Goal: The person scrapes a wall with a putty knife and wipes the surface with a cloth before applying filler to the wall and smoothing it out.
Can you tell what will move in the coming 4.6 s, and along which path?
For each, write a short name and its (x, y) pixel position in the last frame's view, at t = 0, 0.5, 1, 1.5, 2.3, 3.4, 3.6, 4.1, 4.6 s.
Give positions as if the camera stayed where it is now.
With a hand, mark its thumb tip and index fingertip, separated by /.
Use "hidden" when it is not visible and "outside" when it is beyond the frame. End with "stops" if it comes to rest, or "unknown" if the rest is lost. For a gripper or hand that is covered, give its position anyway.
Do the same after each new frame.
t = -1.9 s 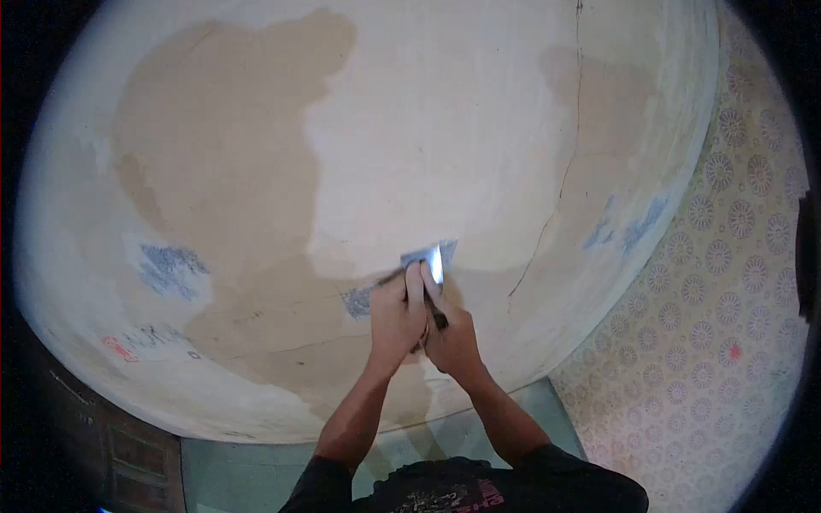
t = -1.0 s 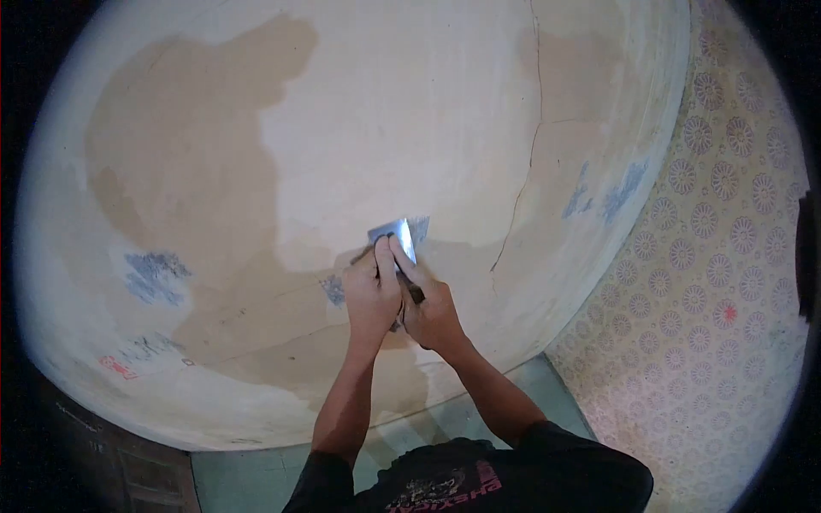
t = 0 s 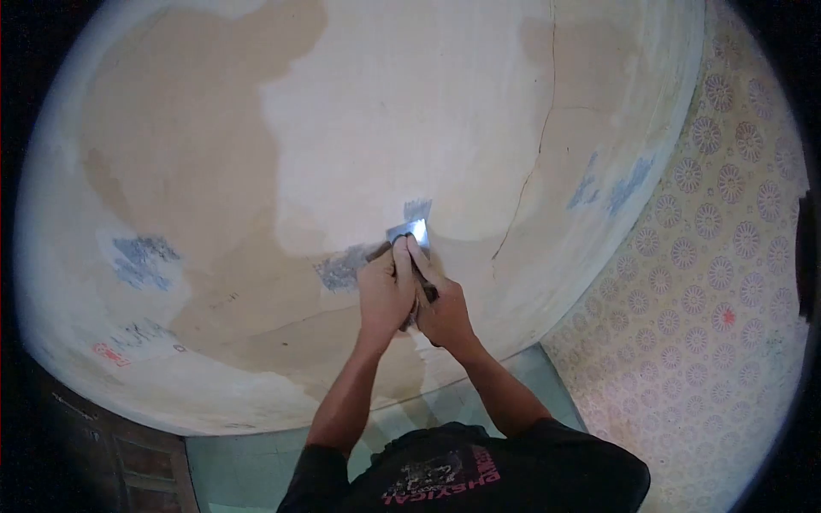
putty knife with black and green handle: (417, 255) (424, 256) (427, 227) (431, 219) (444, 391) (386, 431) (402, 410) (429, 350) (424, 287)
small gray-brown sanding cloth: (410, 318) (421, 316) (427, 292) (430, 285) hidden hidden hidden hidden (413, 360)
left hand: (407, 237)/(405, 244) (413, 241)/(413, 260) (417, 216)/(420, 238) (422, 208)/(416, 225) (427, 378)/(426, 385) (359, 414)/(372, 429) (390, 420)/(396, 419) (423, 350)/(432, 350) (411, 295)/(418, 309)
right hand: (410, 276)/(410, 235) (419, 281)/(419, 241) (421, 260)/(419, 220) (428, 249)/(425, 206) (442, 408)/(443, 374) (380, 448)/(392, 438) (392, 427)/(408, 411) (428, 349)/(420, 368) (427, 281)/(416, 302)

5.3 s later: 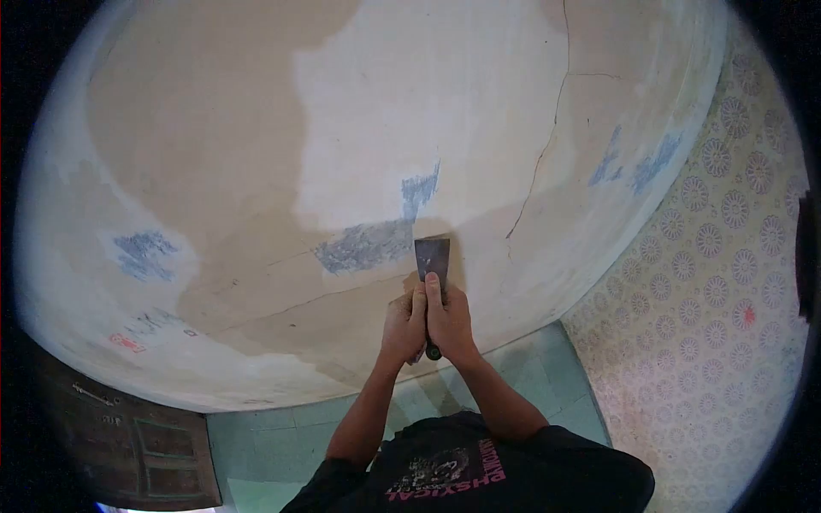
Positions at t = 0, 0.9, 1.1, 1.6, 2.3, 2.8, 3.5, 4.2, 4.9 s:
putty knife with black and green handle: (434, 285) (436, 273) (434, 282) (441, 264) (444, 280) (446, 270) (442, 274) (427, 291) (418, 286)
left hand: (420, 284)/(426, 296) (423, 275)/(429, 285) (425, 285)/(429, 295) (428, 273)/(431, 273) (432, 278)/(438, 281) (432, 274)/(434, 272) (428, 277)/(436, 284) (417, 297)/(427, 292) (409, 275)/(416, 288)
right hand: (431, 275)/(422, 293) (434, 265)/(423, 286) (434, 271)/(423, 294) (440, 259)/(430, 284) (443, 265)/(432, 287) (445, 254)/(433, 276) (439, 263)/(429, 284) (435, 277)/(429, 309) (422, 265)/(419, 293)

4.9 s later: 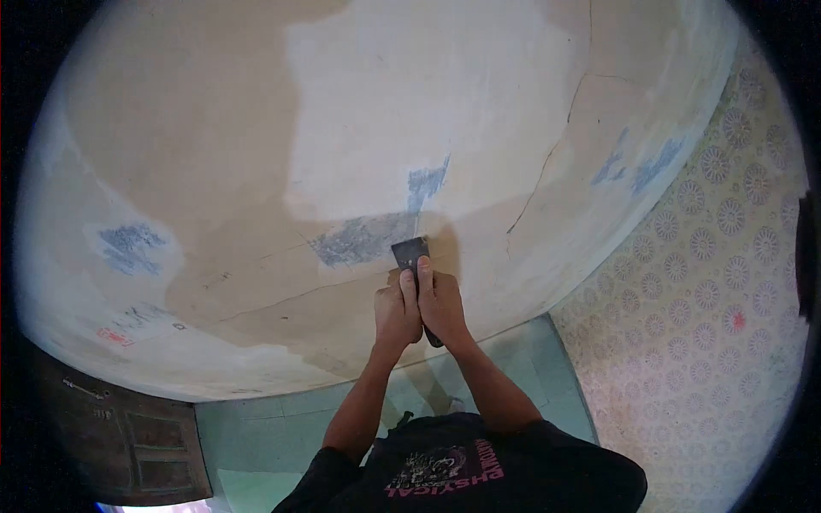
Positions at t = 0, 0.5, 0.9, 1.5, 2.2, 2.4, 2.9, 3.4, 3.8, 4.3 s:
putty knife with black and green handle: (417, 280) (418, 261) (415, 277) (415, 269) (411, 270) (411, 262) (413, 258) (421, 263) (421, 263) (424, 252)
left hand: (408, 269)/(414, 281) (411, 271)/(407, 262) (406, 270)/(409, 278) (408, 263)/(408, 271) (402, 260)/(408, 274) (397, 256)/(408, 270) (399, 254)/(409, 266) (412, 257)/(415, 263) (412, 258)/(417, 269) (415, 248)/(421, 258)
right hand: (423, 259)/(417, 286) (424, 241)/(412, 271) (422, 251)/(411, 282) (417, 255)/(412, 284) (416, 254)/(410, 275) (416, 245)/(410, 267) (420, 239)/(412, 266) (429, 244)/(420, 263) (428, 243)/(420, 273) (434, 229)/(423, 263)

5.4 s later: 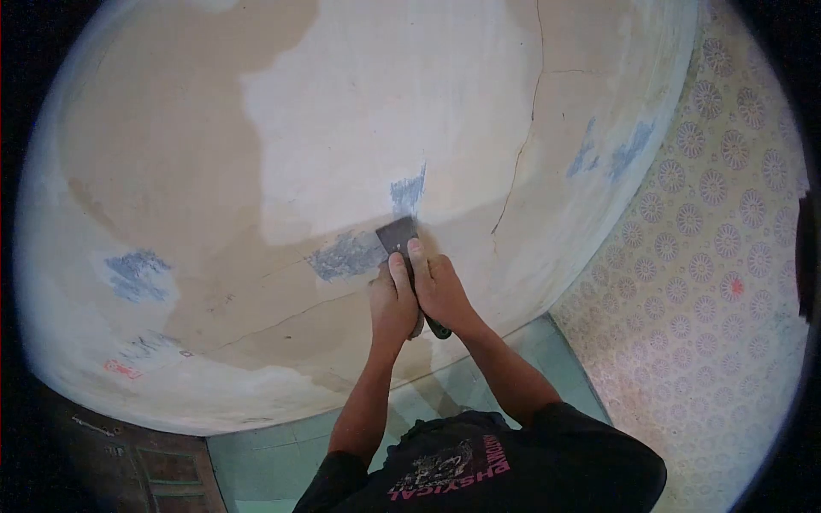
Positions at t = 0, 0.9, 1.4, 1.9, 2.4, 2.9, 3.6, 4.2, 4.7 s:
putty knife with black and green handle: (409, 265) (414, 266) (417, 263) (417, 249) (420, 287) (418, 280) (417, 237) (422, 225) (431, 251)
small gray-brown sanding cloth: (417, 326) (419, 323) (424, 320) hidden hidden hidden (431, 295) (434, 283) (435, 303)
left hand: (394, 259)/(407, 275) (399, 250)/(409, 264) (400, 254)/(413, 271) (405, 240)/(415, 260) (405, 274)/(418, 292) (404, 270)/(415, 284) (406, 221)/(413, 249) (411, 214)/(418, 238) (415, 227)/(426, 255)
right hand: (412, 246)/(407, 265) (421, 239)/(411, 255) (431, 234)/(415, 242) (428, 225)/(416, 249) (423, 267)/(420, 293) (419, 257)/(415, 269) (422, 211)/(415, 242) (433, 199)/(425, 229) (434, 218)/(431, 265)

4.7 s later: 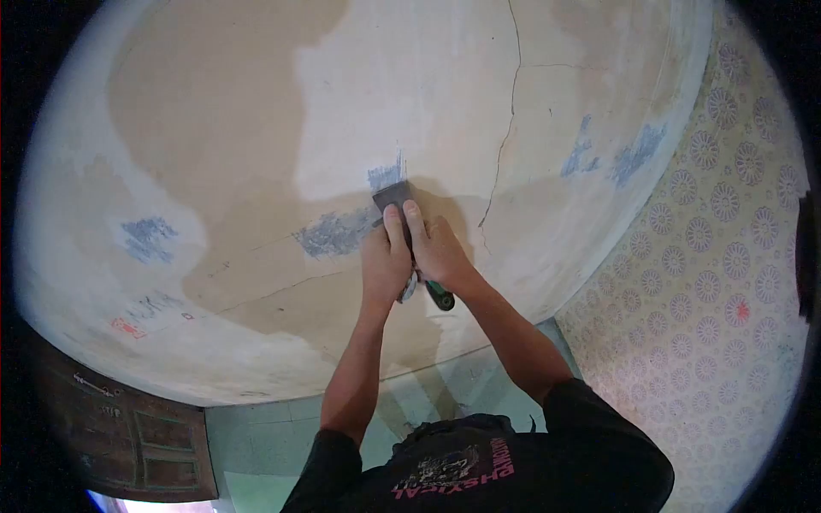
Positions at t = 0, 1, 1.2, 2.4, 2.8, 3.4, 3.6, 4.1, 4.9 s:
putty knife with black and green handle: (408, 237) (420, 387) (410, 387) (452, 388) (463, 376) (455, 368) (462, 364) (456, 349) (466, 348)
small gray-brown sanding cloth: (408, 287) (396, 395) (382, 388) (319, 238) (313, 236) (293, 252) (376, 226) (355, 200) (391, 178)
left hand: (393, 213)/(407, 241) (395, 390)/(405, 387) (378, 386)/(386, 377) (317, 257)/(316, 241) (336, 253)/(321, 226) (312, 270)/(297, 245) (373, 251)/(371, 228) (371, 230)/(360, 197) (408, 213)/(406, 177)
right hand: (409, 205)/(408, 251) (405, 380)/(405, 383) (401, 373)/(396, 378) (446, 371)/(442, 383) (459, 359)/(454, 370) (447, 351)/(444, 362) (455, 346)/(452, 357) (451, 330)/(448, 341) (462, 331)/(457, 340)

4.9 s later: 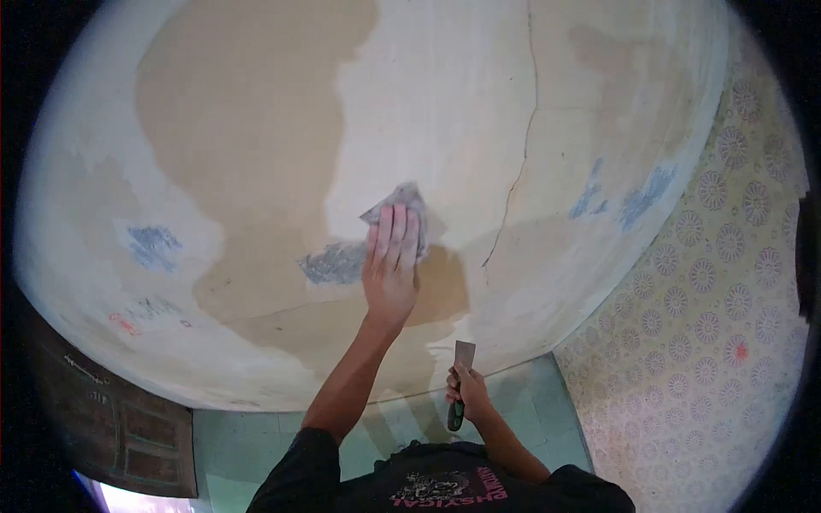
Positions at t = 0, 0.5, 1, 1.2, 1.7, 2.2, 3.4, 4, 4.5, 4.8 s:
putty knife with black and green handle: (460, 382) (469, 383) (467, 387) (469, 393) (460, 389) (454, 328) (400, 288) (398, 289) (400, 290) (413, 287)
small gray-brown sanding cloth: (399, 214) (389, 245) (398, 210) (342, 292) (292, 274) (350, 318) (377, 345) (356, 368) (344, 336) hidden
left hand: (414, 250)/(413, 214) (402, 270)/(400, 239) (414, 247)/(410, 208) (364, 305)/(358, 279) (309, 290)/(291, 268) (335, 337)/(351, 327) (359, 341)/(373, 338) (320, 339)/(343, 336) (365, 328)/(353, 317) (389, 291)/(400, 255)
right hand: (458, 365)/(452, 374) (466, 366)/(461, 375) (464, 369)/(459, 378) (466, 369)/(460, 379) (461, 370)/(452, 380) (452, 308)/(447, 315) (400, 257)/(396, 287) (397, 252)/(393, 290) (403, 257)/(392, 275) (413, 257)/(403, 266)

